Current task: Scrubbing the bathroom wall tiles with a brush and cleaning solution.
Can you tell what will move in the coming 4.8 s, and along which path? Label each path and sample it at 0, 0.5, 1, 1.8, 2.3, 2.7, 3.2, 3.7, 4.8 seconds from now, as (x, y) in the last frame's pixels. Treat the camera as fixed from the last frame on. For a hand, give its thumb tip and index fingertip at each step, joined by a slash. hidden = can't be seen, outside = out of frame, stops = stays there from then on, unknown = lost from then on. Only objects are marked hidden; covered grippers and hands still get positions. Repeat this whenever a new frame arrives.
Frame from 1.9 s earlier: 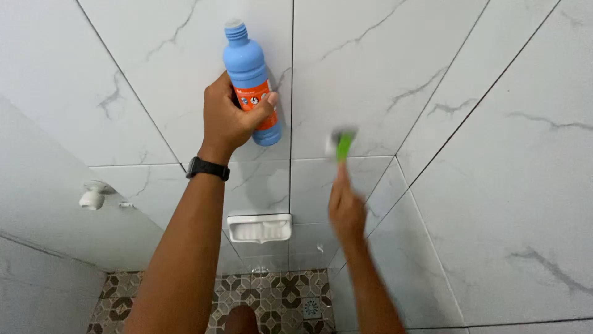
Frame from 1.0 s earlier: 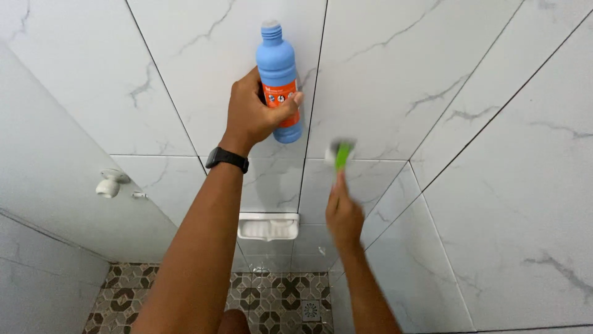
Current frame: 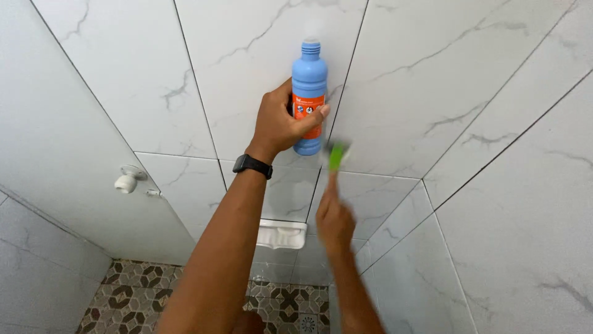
blue cleaner bottle with orange label: (309, 96) (310, 105) stops
green scrub brush: (335, 165) (384, 37) (351, 131) (392, 91) (372, 162) (341, 226) (379, 102) (369, 78) (330, 209)
left hand: (327, 109)/(316, 96) (328, 115)/(318, 100) (331, 120)/(321, 104) (332, 121)/(320, 107) (333, 123)/(320, 108) (328, 119)/(315, 105) (331, 121)/(320, 105) (334, 116)/(319, 98) (328, 118)/(318, 104)
right hand: (326, 192)/(337, 171) (362, 88)/(386, 46) (339, 164)/(355, 134) (378, 127)/(394, 101) (363, 190)/(376, 169) (338, 246)/(345, 232) (369, 137)/(381, 109) (351, 118)/(369, 84) (325, 219)/(336, 200)

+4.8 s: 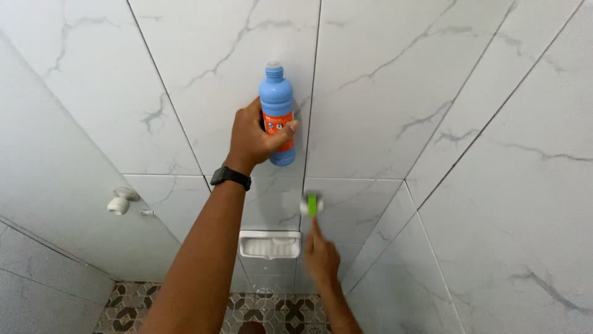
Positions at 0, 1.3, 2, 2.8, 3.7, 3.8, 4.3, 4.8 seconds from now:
green scrub brush: (313, 212) (341, 220) (366, 195) (423, 132) (400, 143) (369, 193) (409, 113) (380, 156)
left hand: (294, 124)/(284, 111) (296, 132)/(282, 117) (291, 129)/(276, 120) (290, 127)/(277, 117) (291, 129)/(278, 120) (291, 127)/(280, 120) (290, 124)/(280, 115) (294, 125)/(282, 113)
right hand: (309, 223)/(319, 203) (336, 238)/(345, 224) (358, 213)/(369, 198) (406, 153)/(423, 135) (388, 167)/(404, 147) (363, 214)/(373, 197) (394, 140)/(412, 117) (377, 186)/(387, 162)

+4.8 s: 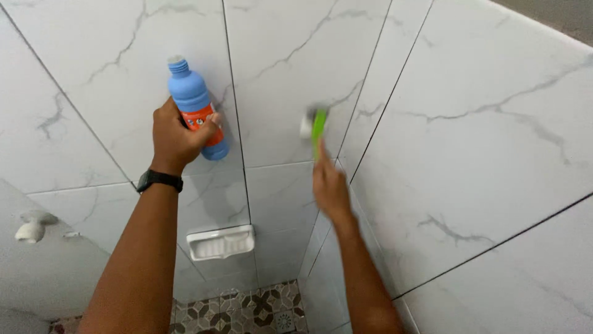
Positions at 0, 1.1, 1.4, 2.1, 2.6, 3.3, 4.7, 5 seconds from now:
blue cleaner bottle with orange label: (196, 109) (199, 111) (204, 111) (203, 112) (201, 117) (204, 124) (214, 185) (222, 191)
green scrub brush: (317, 135) (294, 203) (311, 111) (289, 102) (283, 175) (262, 162) (313, 168) (283, 176)
left hand: (218, 115)/(204, 104) (221, 119)/(206, 106) (225, 119)/(210, 107) (226, 119)/(210, 110) (222, 124)/(209, 113) (223, 131)/(210, 118) (229, 193)/(225, 187) (235, 201)/(234, 192)
right hand: (318, 164)/(325, 139) (300, 225)/(302, 215) (315, 143)/(302, 141) (295, 145)/(288, 163) (285, 201)/(276, 219) (267, 191)/(260, 203) (305, 189)/(313, 177) (277, 199)/(284, 190)

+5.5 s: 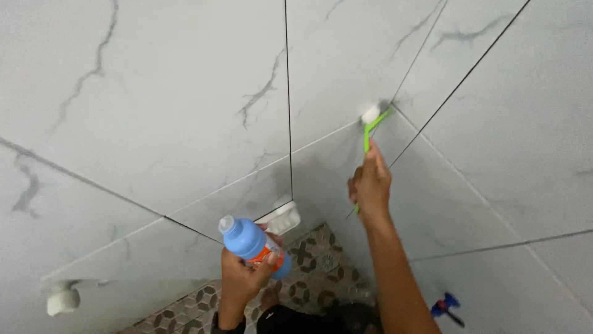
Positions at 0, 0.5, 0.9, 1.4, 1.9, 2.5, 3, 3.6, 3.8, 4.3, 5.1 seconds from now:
blue cleaner bottle with orange label: (254, 247) (256, 258) (257, 250) (251, 248) (248, 250) (243, 249) (248, 245) (251, 225) (251, 230) (233, 237) (248, 234)
green scrub brush: (368, 133) (363, 130) (296, 193) (298, 134) (302, 99) (312, 104) (298, 175) (291, 186) (288, 129) (310, 187) (331, 144)
left hand: (273, 252)/(264, 231) (278, 258)/(267, 239) (277, 252)/(267, 232) (273, 251)/(263, 233) (270, 252)/(260, 234) (266, 250)/(253, 228) (271, 249)/(258, 226) (272, 233)/(260, 209) (271, 236)/(259, 211) (254, 242)/(242, 219) (266, 235)/(260, 216)
right hand: (371, 148)/(368, 136) (364, 149)/(363, 137) (300, 217)/(304, 196) (303, 167)/(306, 139) (307, 141)/(309, 108) (318, 141)/(320, 113) (300, 196)/(302, 173) (296, 211)/(298, 186) (294, 165)/(299, 131) (312, 207)/(316, 185) (335, 170)/(336, 148)

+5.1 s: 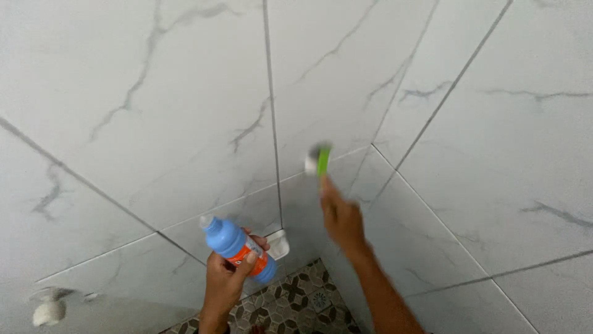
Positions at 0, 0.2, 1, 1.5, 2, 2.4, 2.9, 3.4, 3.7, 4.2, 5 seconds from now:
blue cleaner bottle with orange label: (238, 249) (239, 249) (245, 246) (241, 250) (264, 161) (367, 8) outside outside outside outside outside
green scrub brush: (322, 171) (356, 70) (366, 117) (409, 53) (373, 113) (409, 45) (369, 46) outside (267, 88) outside (268, 80)
left hand: (255, 251)/(251, 233) (256, 252)/(250, 233) (261, 248)/(252, 226) (257, 250)/(246, 230) (293, 170)/(269, 138) (373, 56)/outside outside outside outside outside outside
right hand: (324, 195)/(327, 176) (353, 107)/(358, 82) (362, 144)/(369, 123) (395, 93)/(409, 65) (365, 161)/(370, 140) (398, 90)/(412, 53) (366, 85)/(373, 53) outside (281, 133)/(280, 94) (260, 44)/outside (270, 124)/(278, 80)

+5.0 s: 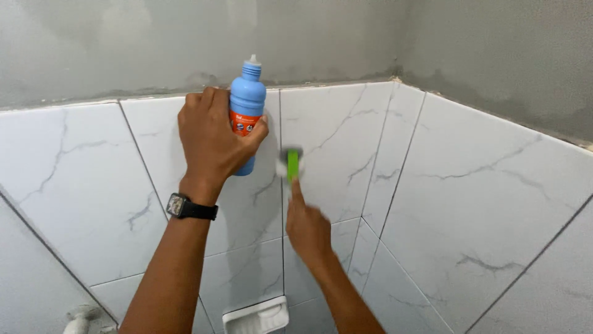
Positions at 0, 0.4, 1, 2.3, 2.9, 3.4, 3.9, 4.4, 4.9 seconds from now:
blue cleaner bottle with orange label: (246, 116) (245, 114) (231, 101) (230, 102) (233, 111) (234, 123) stops
green scrub brush: (293, 175) (296, 106) (294, 135) (316, 160) (302, 191) (300, 195) (307, 126) (317, 94) (301, 195)
left hand: (263, 120)/(234, 101) (260, 118)/(234, 103) (255, 112)/(224, 90) (248, 103)/(233, 97) (254, 114)/(233, 103) (255, 126)/(229, 123) (257, 123)/(231, 118) (258, 124)/(235, 110) (254, 127)/(232, 115)
right hand: (291, 201)/(298, 176) (294, 135)/(299, 111) (296, 164)/(300, 139) (319, 183)/(323, 160) (305, 216)/(308, 192) (302, 218)/(307, 196) (306, 155)/(313, 129) (307, 133)/(326, 97) (310, 233)/(311, 213)

